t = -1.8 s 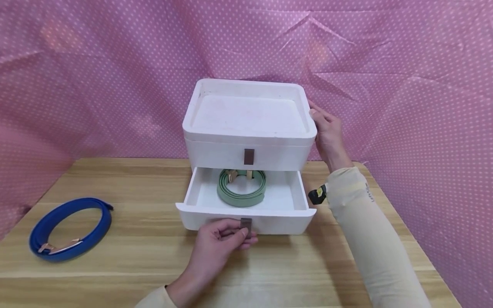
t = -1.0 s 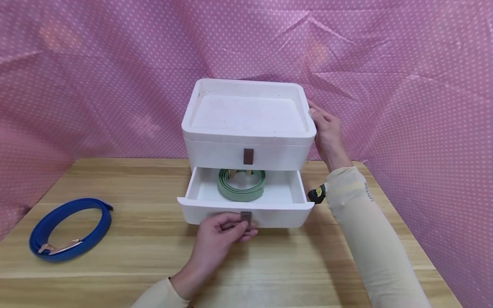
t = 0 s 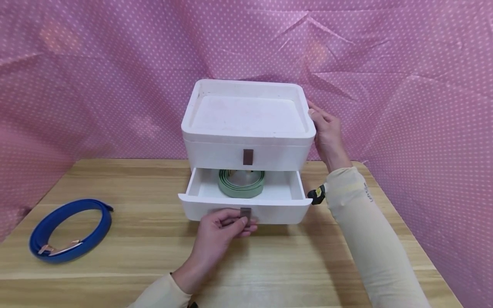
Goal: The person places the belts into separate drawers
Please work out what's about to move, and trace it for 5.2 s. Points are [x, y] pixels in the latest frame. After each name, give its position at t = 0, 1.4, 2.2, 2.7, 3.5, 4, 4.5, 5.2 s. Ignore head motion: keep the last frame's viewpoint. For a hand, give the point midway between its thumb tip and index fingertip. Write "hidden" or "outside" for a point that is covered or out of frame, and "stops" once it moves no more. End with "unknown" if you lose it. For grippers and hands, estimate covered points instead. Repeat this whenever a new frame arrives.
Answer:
white plastic drawer with brown pull tab: [246, 203] [247, 197] [247, 194] [247, 192] [247, 189] stops
left hand: [245, 218] [247, 211] [247, 207] [247, 204] [246, 200] [246, 198] [245, 195] [245, 193]

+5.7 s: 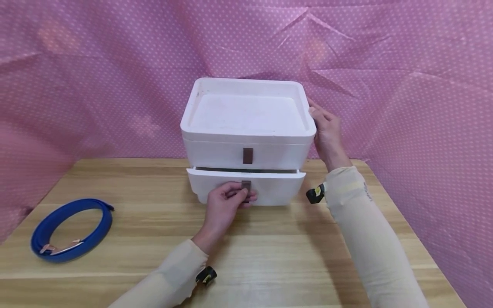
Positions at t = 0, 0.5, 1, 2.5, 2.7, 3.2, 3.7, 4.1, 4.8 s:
left hand: [244, 189] [246, 189] [245, 188] [245, 183] [246, 183] [245, 181] [244, 198] [239, 205] [244, 203]

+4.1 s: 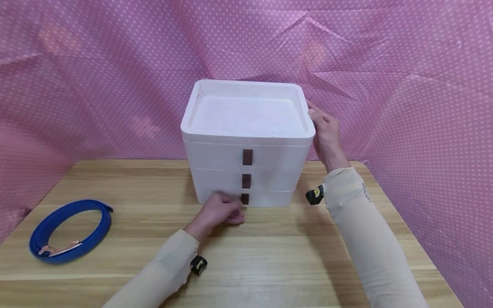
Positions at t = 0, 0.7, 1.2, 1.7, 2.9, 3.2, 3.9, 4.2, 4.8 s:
left hand: [239, 206] [244, 204] [243, 201] [242, 204] [242, 213] [241, 214] [242, 217] stops

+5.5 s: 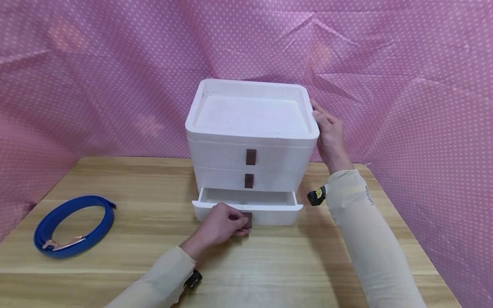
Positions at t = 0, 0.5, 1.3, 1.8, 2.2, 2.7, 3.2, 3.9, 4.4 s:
white plastic drawer with brown pull tab: [247, 208] [247, 209] [247, 211] [247, 212] [247, 213] [247, 215] stops
left hand: [245, 223] [244, 226] [243, 230] [244, 232] [246, 234] [245, 238] stops

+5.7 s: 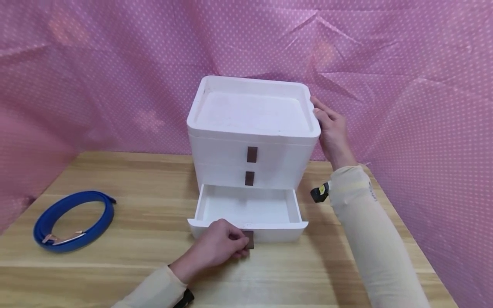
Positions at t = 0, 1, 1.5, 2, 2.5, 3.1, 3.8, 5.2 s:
left hand: [244, 245] [244, 253] [243, 255] [244, 257] [244, 257] [243, 258] [170, 254] [105, 226]

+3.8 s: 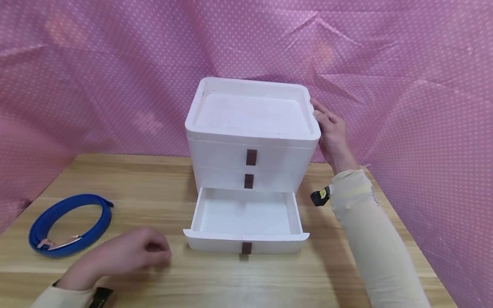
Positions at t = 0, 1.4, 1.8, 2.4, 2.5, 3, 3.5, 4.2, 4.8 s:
coiled blue belt: [71, 225] [70, 225] [70, 225] [67, 224] [65, 223] [67, 218] [91, 207] [111, 204] [122, 200]
left hand: [168, 257] [103, 228] [100, 226] [95, 224] [93, 223] [92, 221] [108, 219] [121, 218] [135, 216]

